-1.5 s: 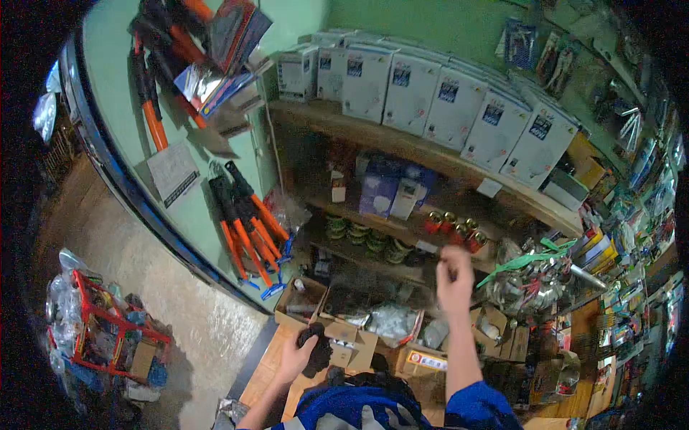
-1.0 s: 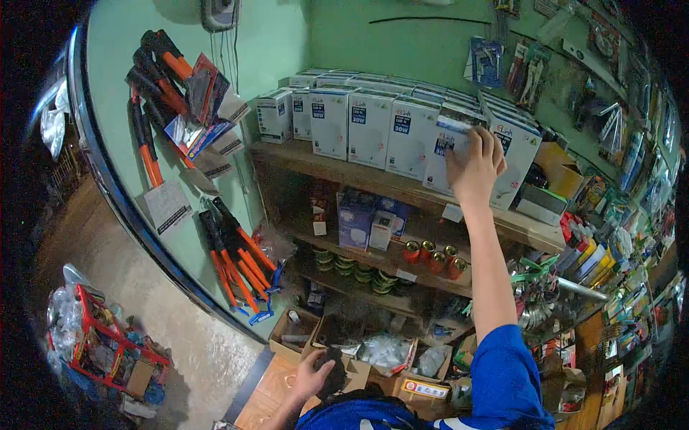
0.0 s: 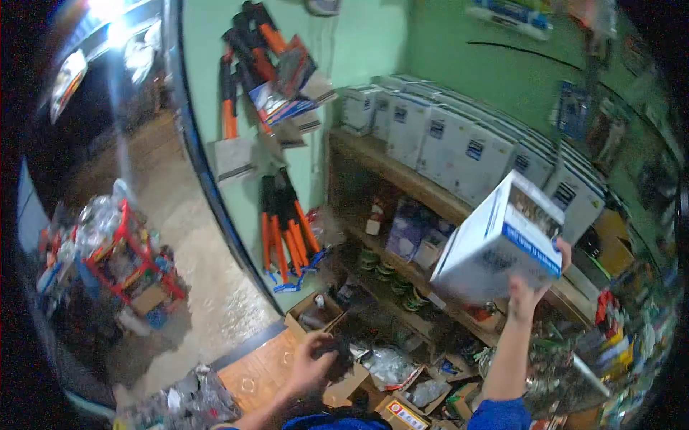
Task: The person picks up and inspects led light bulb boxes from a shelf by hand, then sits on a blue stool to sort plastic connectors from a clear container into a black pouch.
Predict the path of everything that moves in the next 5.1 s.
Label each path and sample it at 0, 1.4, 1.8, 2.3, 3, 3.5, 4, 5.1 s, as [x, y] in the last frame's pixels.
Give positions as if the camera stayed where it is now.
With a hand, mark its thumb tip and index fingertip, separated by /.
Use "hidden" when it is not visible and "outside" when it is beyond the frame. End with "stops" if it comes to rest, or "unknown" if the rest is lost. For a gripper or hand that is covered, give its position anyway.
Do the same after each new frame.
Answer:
black cloth: [336, 357] [223, 362] [252, 376] [270, 397] [263, 360] [256, 362] [315, 366] [331, 369]
white 30W LED bulb box: [498, 242] [269, 375] [292, 382] [290, 403] [288, 398] [306, 362] [371, 359] [469, 289]
left hand: [336, 354]/[330, 340] [227, 367]/[223, 351] [249, 380]/[252, 367] [257, 408]/[262, 385] [255, 366]/[259, 354] [256, 357]/[270, 357] [307, 374]/[318, 341] [323, 349]/[337, 350]
right hand: [509, 283]/[555, 242] [293, 352]/[292, 330] [296, 396]/[306, 340] [296, 425]/[287, 376] outside/[301, 380] [341, 360]/[357, 330] [386, 376]/[376, 348] [443, 295]/[509, 267]

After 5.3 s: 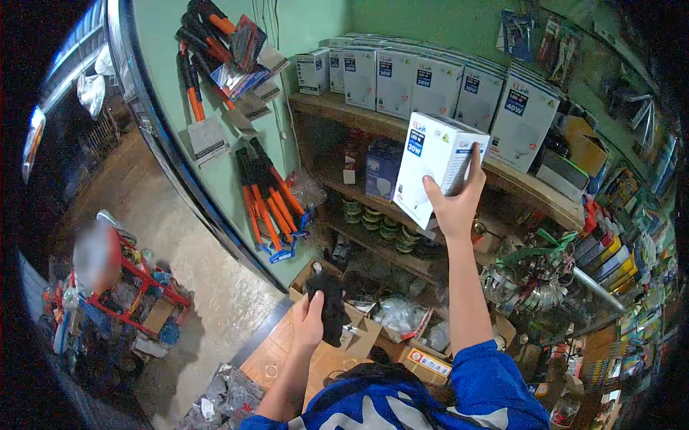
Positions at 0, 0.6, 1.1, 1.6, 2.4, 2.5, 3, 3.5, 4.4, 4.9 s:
black cloth: [328, 305] [365, 274] [401, 238] [434, 178] [468, 143] [468, 146] [492, 125] [515, 141] [526, 157] [410, 268]
white 30W LED bulb box: [438, 172] [406, 215] [448, 201] [471, 140] [475, 107] [475, 110] [460, 112] stops
white 40W LED bulb box: [523, 124] [523, 124] [523, 124] [523, 124] [523, 124] [523, 124] [523, 124] [528, 121] [521, 119] [400, 232]
left hand: [318, 289]/[332, 288] [401, 279]/[361, 231] [425, 251]/[405, 209] [464, 195]/[424, 143] [487, 149]/[459, 112] [485, 152]/[463, 116] [504, 132]/[489, 98] [547, 118]/[526, 83] [540, 167]/[523, 119] [401, 261]/[411, 236]
right hand: [426, 180]/[477, 146] [432, 216]/[418, 204] [442, 231]/[445, 211] [483, 168]/[492, 149] [518, 143]/[546, 127] [517, 143]/[545, 127] [520, 144]/[553, 133] [524, 148]/[549, 134] [522, 178]/[571, 135] [408, 267]/[429, 226]

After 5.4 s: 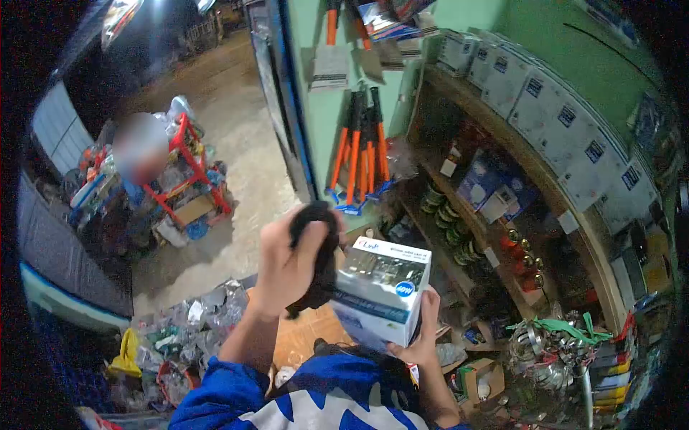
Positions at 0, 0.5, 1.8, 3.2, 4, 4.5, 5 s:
black cloth: [318, 258] [285, 273] [322, 299] [343, 291] [287, 264] [342, 325] [337, 277]
white 40W LED bulb box: [379, 292] [356, 337] [374, 288] [384, 300] [374, 327] [356, 358] [462, 303]
left hand: [333, 230]/[341, 225] [369, 313]/[390, 287] [324, 253]/[324, 224] [351, 301]/[347, 253] [274, 224]/[294, 235] [366, 318]/[408, 280] [333, 238]/[349, 253]
right hand: [382, 344]/[420, 291] [364, 364]/[379, 310] [388, 302]/[389, 290] [430, 316]/[395, 288] [400, 347]/[392, 313] [396, 371]/[376, 306] [468, 357]/[498, 291]

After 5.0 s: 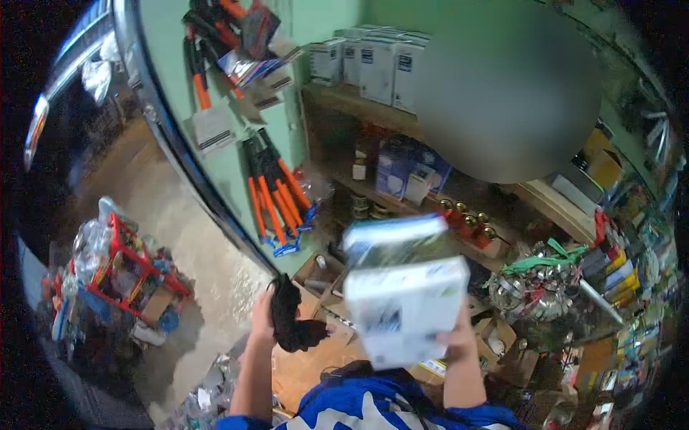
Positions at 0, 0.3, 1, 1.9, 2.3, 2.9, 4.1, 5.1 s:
black cloth: [291, 318] [309, 337] [323, 348] [336, 325] [360, 300] [384, 239] [410, 269] [336, 342]
white 40W LED bulb box: [407, 296] [532, 159] [539, 137] [540, 128] [540, 123] [541, 122] [541, 133] [541, 133]
small red and white bulb box: [420, 184] [420, 184] [420, 184] [420, 184] [420, 184] [420, 184] [422, 269] [365, 367]
left hand: [271, 286]/[292, 293] [295, 307]/[311, 313] [311, 323]/[324, 327] [329, 302]/[338, 308] [355, 276]/[360, 282] [382, 219]/[373, 220] [420, 255]/[417, 234] [355, 328]/[371, 303]
right hand: [434, 342]/[438, 269] [516, 175]/[574, 162] [540, 150]/[576, 142] [548, 143]/[569, 137] [517, 145]/[560, 127] [509, 145]/[545, 120] [441, 264]/[451, 223] [349, 361]/[351, 318]

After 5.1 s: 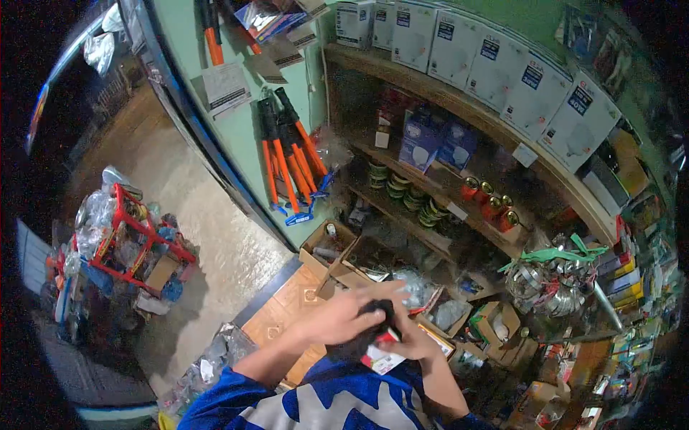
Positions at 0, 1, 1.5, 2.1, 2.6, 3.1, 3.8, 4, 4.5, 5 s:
black cloth: [364, 331] [341, 325] [389, 305] [464, 406] outside outside outside outside outside outside
small red and white bulb box: [383, 350] [447, 161] [450, 161] [450, 161] [450, 161] hidden hidden hidden hidden hidden
left hand: [386, 316]/[404, 288] [328, 302]/[333, 298] [381, 285]/[383, 288] [464, 406]/[479, 384] outside outside outside outside outside outside
right hand: [373, 348]/[376, 300] [442, 165]/[458, 149] [413, 279]/[414, 251] [452, 416]/[452, 409] outside outside outside outside outside outside

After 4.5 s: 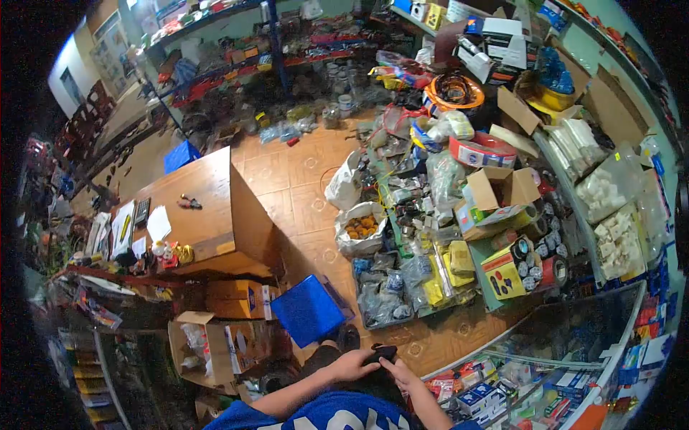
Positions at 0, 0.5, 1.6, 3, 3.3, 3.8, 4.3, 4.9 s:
black cloth: [381, 356] [371, 310] [353, 405] [424, 374] [426, 366] [436, 364] [641, 195] [636, 204]
blue plastic stool: [309, 311] [309, 311] [307, 271] [345, 368] stops
left hand: [378, 367]/[376, 355] [367, 314]/[368, 304] [300, 290]/[297, 290] [426, 366]/[424, 364] [432, 355]/[427, 355] [443, 356]/[440, 353] [643, 199]/[652, 166] [643, 208]/[641, 183]
right hand: [379, 359]/[376, 356] [373, 314]/[371, 308] [354, 402]/[353, 414] [423, 393]/[432, 382] [443, 402]/[457, 393] [529, 360]/[542, 350] [591, 283]/[615, 273] [576, 306]/[592, 297]

